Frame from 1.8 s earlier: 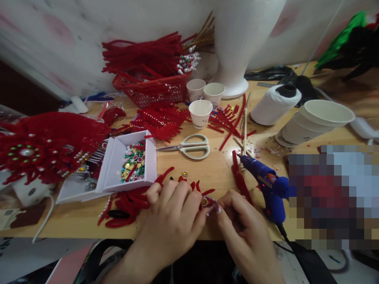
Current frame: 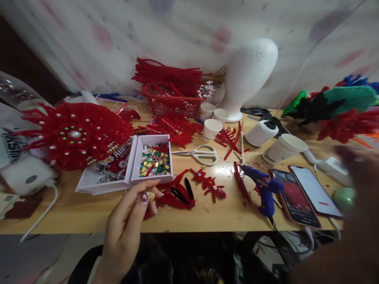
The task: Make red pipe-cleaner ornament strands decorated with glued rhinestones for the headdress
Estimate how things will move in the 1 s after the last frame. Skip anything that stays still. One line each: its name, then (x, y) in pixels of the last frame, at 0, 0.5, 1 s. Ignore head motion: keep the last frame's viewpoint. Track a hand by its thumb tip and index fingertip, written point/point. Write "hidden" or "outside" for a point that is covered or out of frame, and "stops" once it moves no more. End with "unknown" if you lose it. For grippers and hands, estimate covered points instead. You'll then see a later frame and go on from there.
left hand: (147, 193)/(156, 188) (142, 191)/(149, 201) (133, 179)/(135, 186)

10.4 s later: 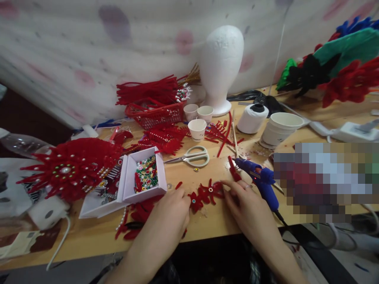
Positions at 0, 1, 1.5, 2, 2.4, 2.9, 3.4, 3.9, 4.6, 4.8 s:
red pipe-cleaner ornament strand: (205, 195) (211, 207) (212, 207) (206, 208) stops
blue hot glue gun: (259, 177) (259, 177) (259, 177) (259, 177) (264, 177) (279, 218) (280, 220) (282, 221) (296, 190) (296, 185)
blue oval rhinestone: hidden (218, 189) (219, 193) (212, 184) (203, 185) (203, 186) (208, 188) (211, 188) (220, 190) (225, 190)
left hand: (184, 209)/(187, 215) (215, 191)/(219, 189) (218, 194)/(222, 190) (211, 187)/(214, 183) (201, 187)/(202, 182) (203, 187)/(203, 184) (207, 189)/(206, 185) (211, 189)/(209, 186) (218, 194)/(218, 187) (224, 191)/(224, 187)
right hand: (227, 189)/(221, 185) (231, 192)/(222, 187) (233, 192)/(225, 183) (283, 204)/(301, 203) (255, 180)/(256, 177) (268, 220)/(261, 231) (266, 222)/(261, 234) (268, 221)/(264, 232) (280, 188)/(265, 191) (284, 181)/(268, 188)

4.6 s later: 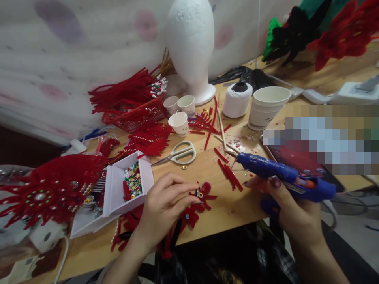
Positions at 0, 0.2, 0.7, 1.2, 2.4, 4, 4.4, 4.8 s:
red pipe-cleaner ornament strand: (196, 206) (196, 206) (196, 206) (196, 206) (197, 201) (182, 207) (188, 204) (188, 203)
blue hot glue gun: (284, 177) (284, 171) (289, 171) (290, 172) (283, 170) (265, 146) stops
blue oval rhinestone: (198, 191) (208, 188) hidden hidden (205, 185) (195, 189) stops
left hand: (198, 196)/(198, 187) (207, 189)/(208, 184) (204, 185)/(209, 183) (209, 188)/(209, 185) (204, 212)/(206, 187) (151, 246)/(156, 252) (200, 237)/(195, 210) (199, 230)/(195, 209)
right hand: (264, 178)/(252, 182) (269, 169)/(255, 177) (274, 167)/(262, 176) (274, 168)/(260, 176) (267, 167)/(262, 176) (251, 187)/(243, 170) (212, 201)/(198, 188) (210, 196)/(197, 186)

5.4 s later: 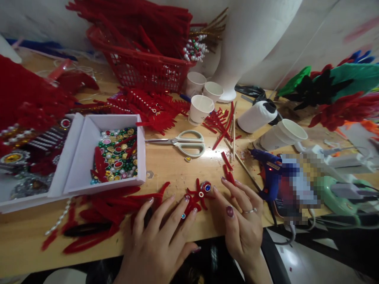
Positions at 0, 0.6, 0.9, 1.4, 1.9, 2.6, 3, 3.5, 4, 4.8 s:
red pipe-cleaner ornament strand: (194, 201) (196, 195) (195, 193) (195, 194) (196, 193) (197, 196) (193, 203) (193, 203) (195, 203) (199, 205)
left hand: (199, 237)/(197, 212) (215, 222)/(209, 197) (214, 220)/(207, 198) (213, 219)/(206, 198) (212, 215)/(206, 197) (211, 215)/(208, 197) (175, 214)/(193, 202) (138, 251)/(154, 240) (187, 242)/(190, 218) (196, 238)/(199, 240)
right hand: (227, 204)/(212, 186) (223, 202)/(208, 188) (222, 202)/(208, 187) (221, 203)/(206, 188) (221, 202)/(207, 188) (236, 197)/(216, 181) (248, 199)/(233, 182) (240, 204)/(221, 188) (224, 202)/(208, 188) (232, 199)/(214, 180)

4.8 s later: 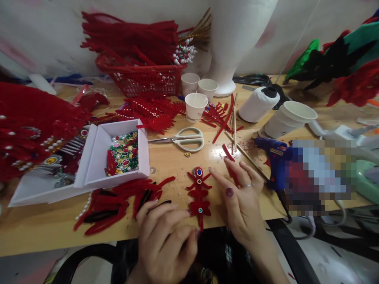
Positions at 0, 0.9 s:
right hand: (228, 186)/(210, 171) (229, 184)/(227, 180)

